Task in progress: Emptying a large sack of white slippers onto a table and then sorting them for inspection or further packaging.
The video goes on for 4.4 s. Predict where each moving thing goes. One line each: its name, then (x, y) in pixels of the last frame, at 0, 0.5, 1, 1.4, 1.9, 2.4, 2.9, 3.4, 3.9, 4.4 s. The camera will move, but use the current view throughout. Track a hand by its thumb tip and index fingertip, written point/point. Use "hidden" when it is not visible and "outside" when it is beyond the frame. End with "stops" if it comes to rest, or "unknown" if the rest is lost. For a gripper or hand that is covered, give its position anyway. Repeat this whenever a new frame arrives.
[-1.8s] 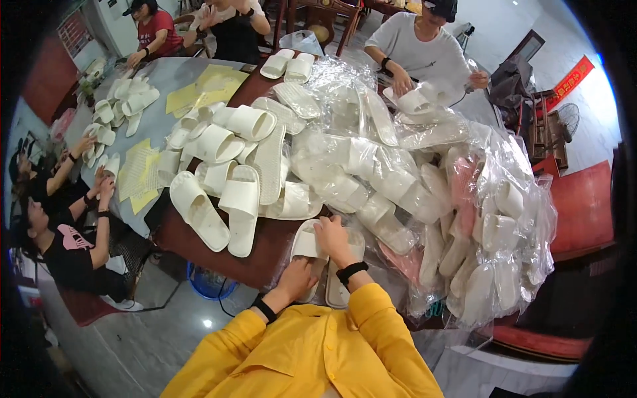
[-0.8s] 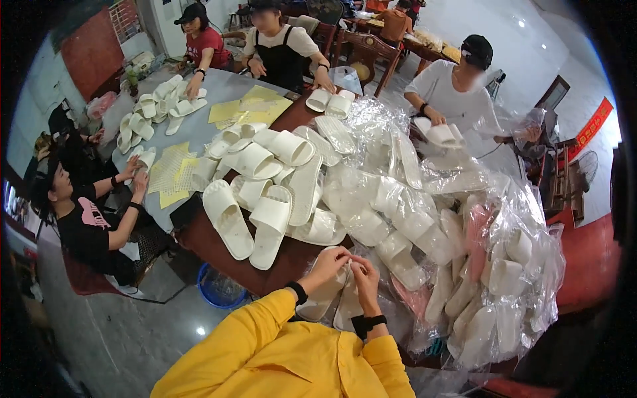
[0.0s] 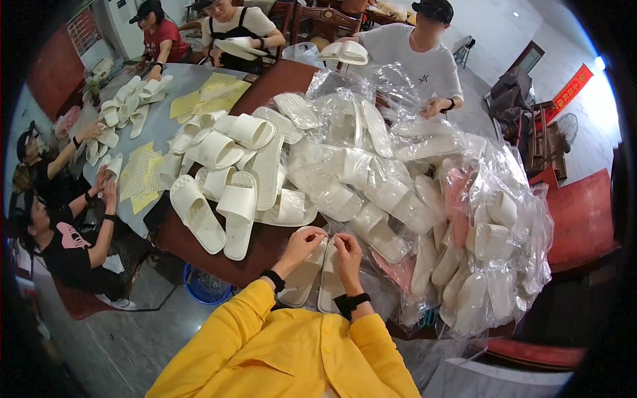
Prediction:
pair of white slippers: (318, 270) (317, 270) (316, 270) (317, 271) (316, 271) (309, 260) (220, 178) (226, 172) stops
pair of white slippers: (391, 215) (391, 215) (391, 215) (391, 215) (391, 215) (391, 215) (389, 216) (389, 225) (336, 257) (333, 260)
clear plastic bag: (391, 215) (391, 215) (391, 215) (391, 215) (391, 215) (391, 215) (386, 218) (384, 226) (332, 260) (330, 265)
left hand: (322, 236)/(324, 234) (323, 240)/(323, 239) (322, 241)/(322, 240) (323, 242)/(320, 242) (322, 242)/(320, 240) (289, 232)/(289, 238) (207, 168)/(197, 150) (298, 278)/(303, 266) (289, 245)/(303, 248) (291, 249)/(281, 231)
right hand: (336, 240)/(336, 236) (333, 238)/(330, 236) (328, 240)/(328, 239) (327, 242)/(329, 241) (326, 242)/(328, 240) (370, 254)/(366, 252) (367, 240)/(376, 227) (381, 216)/(381, 211) (367, 265)/(373, 235) (370, 238)/(373, 232)

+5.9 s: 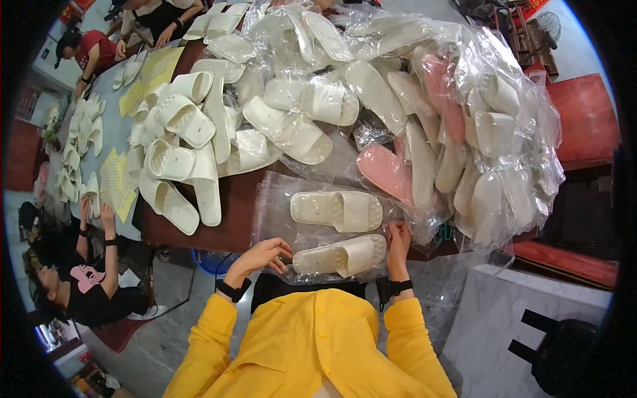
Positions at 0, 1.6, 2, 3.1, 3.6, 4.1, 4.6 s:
pair of white slippers: (338, 233) (335, 236) (339, 238) (250, 226) (305, 225) stops
clear plastic bag: (326, 231) (326, 226) (329, 227) (330, 223) (341, 230) (333, 218) (337, 224)
left hand: (284, 247)/(292, 248) (300, 238)/(299, 231) (305, 254)/(300, 242) (216, 249)/(212, 233) (273, 272)/(264, 242) (283, 249)/(278, 237) (271, 246)/(266, 237)
right hand: (392, 224)/(390, 226) (391, 221)/(387, 222) (391, 220)/(387, 220) (346, 239)/(364, 210) (348, 235)/(368, 208) (350, 237)/(365, 208) (429, 251)/(429, 246)

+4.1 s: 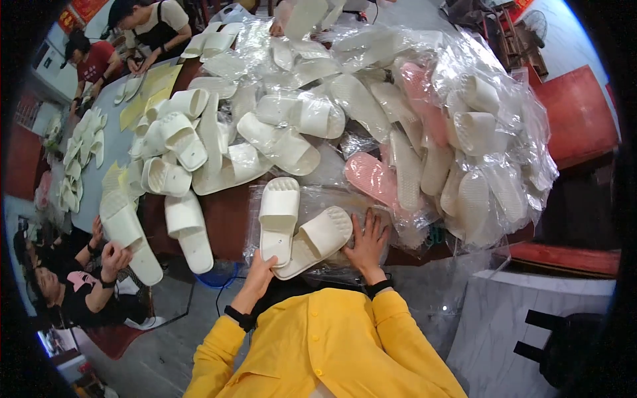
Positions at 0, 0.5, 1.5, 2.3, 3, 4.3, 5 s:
left hand: (275, 256)/(271, 245) (263, 253)/(258, 245) (304, 237)/(290, 213) (295, 239)/(293, 224) (304, 270)/(303, 264) (269, 271)/(264, 265) (271, 255)/(265, 254)
right hand: (340, 244)/(355, 215) (420, 254)/(420, 250) (436, 244)/(438, 244) (472, 273)/(473, 274) (357, 267)/(360, 264) (314, 251)/(308, 245) (360, 236)/(357, 225)

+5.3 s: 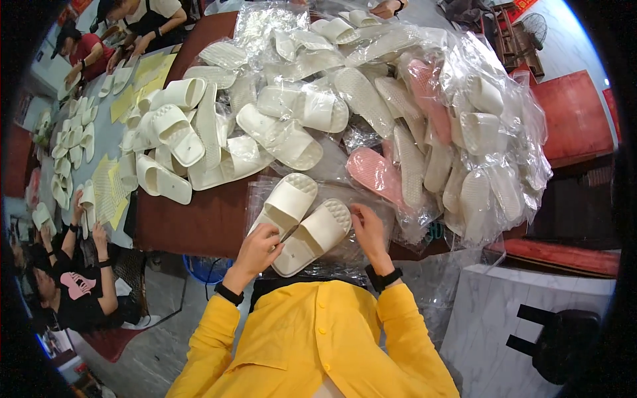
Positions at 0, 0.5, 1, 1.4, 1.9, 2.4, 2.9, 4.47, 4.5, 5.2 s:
pair of white slippers: (298, 225) (298, 224) (296, 226) (297, 223) (294, 225) (296, 224) (295, 224) (295, 224) (294, 224) (246, 212)
left hand: (282, 246)/(276, 245) (287, 237)/(283, 231) (289, 232)/(288, 222) (292, 212)/(293, 200) (310, 196)/(312, 192) (308, 193)/(312, 191) (312, 203)/(312, 200) (312, 203)/(312, 202) (313, 203)/(312, 202) (204, 184)/(205, 185)
right hand: (354, 216)/(352, 207) (341, 197)/(340, 189) (296, 181)/(290, 171) (320, 196)/(314, 188) (323, 204)/(325, 190) (330, 199)/(330, 193) (329, 197)/(327, 195) (317, 204)/(319, 202) (318, 204)/(319, 202) (355, 215)/(352, 208)

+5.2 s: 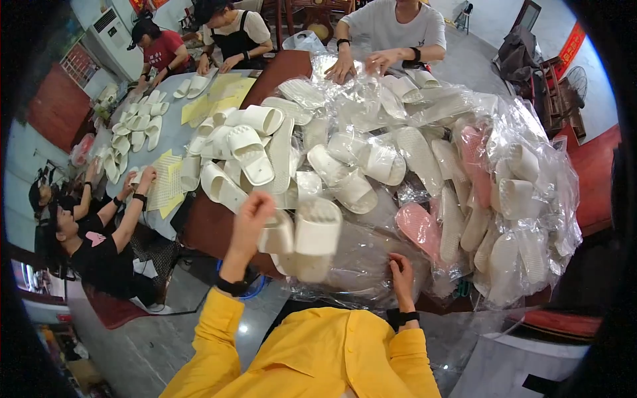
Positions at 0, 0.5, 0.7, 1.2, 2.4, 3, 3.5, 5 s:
pair of white slippers: (299, 239) (227, 192) (230, 201) stops
clear plastic bag: (358, 263) (358, 263) (358, 263) (363, 262) (345, 259) (353, 244) (347, 251) (343, 250)
stack of clear plastic bags: (355, 267) (355, 267) (355, 267) (355, 267) (345, 262) (353, 247) (348, 254) (341, 244)
left hand: (271, 204)/(272, 205) (225, 168)/(216, 152) (303, 210)/(307, 202) (327, 273)/(333, 242) (305, 237)/(300, 224) (320, 211)/(311, 196) (312, 223)/(300, 206) (328, 297)/(346, 268)
right hand: (393, 262)/(392, 256) (388, 264)/(390, 255) (371, 280)/(381, 258) (365, 300)/(371, 273) (387, 251)/(405, 243) (398, 220)/(415, 206) (384, 253)/(408, 230) (363, 169)/(361, 165)

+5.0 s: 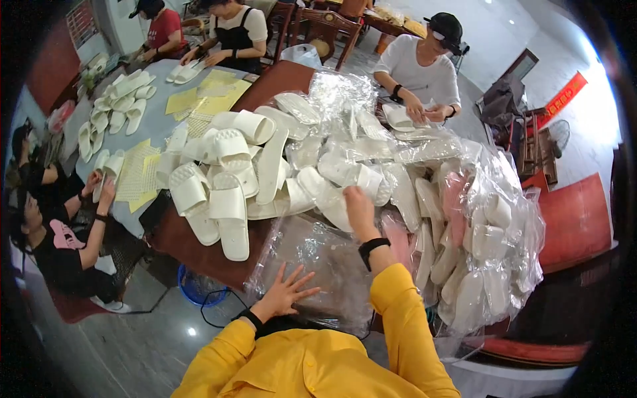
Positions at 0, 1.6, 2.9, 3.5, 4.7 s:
pair of white slippers: (343, 187) (331, 275) (328, 277) (326, 276) (206, 253)
clear plastic bag: (343, 187) (327, 273) (321, 275) stops
left hand: (298, 315)/(320, 288) (297, 276)/(295, 261) (287, 289)/(288, 275) (290, 266)/(291, 256) (168, 269)/(168, 255)
right hand: (347, 196)/(346, 192) (335, 303)/(359, 274) unknown

